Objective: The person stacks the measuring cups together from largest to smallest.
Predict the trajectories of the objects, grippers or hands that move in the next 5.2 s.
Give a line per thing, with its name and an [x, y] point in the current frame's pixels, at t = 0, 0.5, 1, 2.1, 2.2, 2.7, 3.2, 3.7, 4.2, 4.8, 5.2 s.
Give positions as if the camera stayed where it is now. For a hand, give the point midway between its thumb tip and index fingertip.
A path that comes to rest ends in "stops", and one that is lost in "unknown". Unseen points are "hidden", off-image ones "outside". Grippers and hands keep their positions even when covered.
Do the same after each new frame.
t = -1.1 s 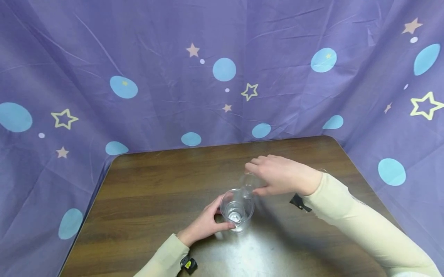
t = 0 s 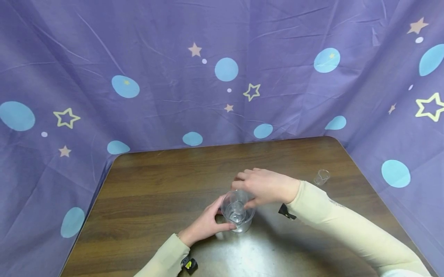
small clear measuring cup: [240, 202] [237, 205] [236, 210] stops
right hand: [235, 201] [233, 206] [233, 208] [233, 209] [233, 209] [233, 206] [236, 201] [249, 195] [265, 192] [284, 185] [302, 178]

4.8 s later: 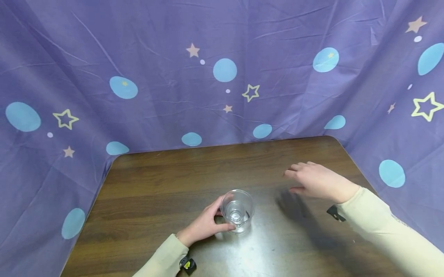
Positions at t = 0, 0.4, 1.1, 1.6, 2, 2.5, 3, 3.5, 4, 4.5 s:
smallest clear measuring cup: [320, 177] [320, 177] [320, 177] [320, 177] [321, 177] [323, 178] [319, 181] [314, 182] [309, 183] [302, 183]
right hand: [283, 186] [301, 178] [318, 176] [318, 176] [319, 177] [321, 179] [317, 181] [312, 181] [308, 181] [302, 182]

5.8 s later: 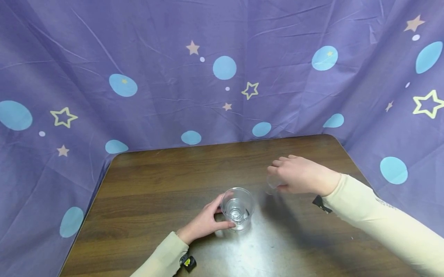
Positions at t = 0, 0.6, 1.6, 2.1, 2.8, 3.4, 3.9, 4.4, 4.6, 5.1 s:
smallest clear measuring cup: [273, 184] [267, 184] [244, 190] [238, 196] [236, 203] [236, 207] stops
right hand: [273, 183] [266, 184] [243, 190] [237, 196] [233, 202] [232, 206] stops

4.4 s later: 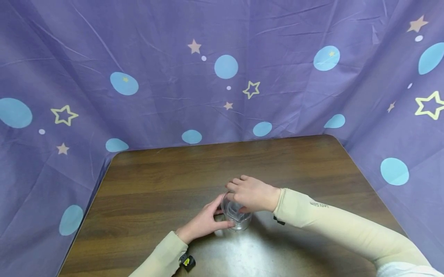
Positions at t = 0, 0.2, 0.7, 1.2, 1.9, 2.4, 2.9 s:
right hand: [230, 206] [231, 205] [230, 205] [236, 199] [256, 187] [260, 184] [263, 180]

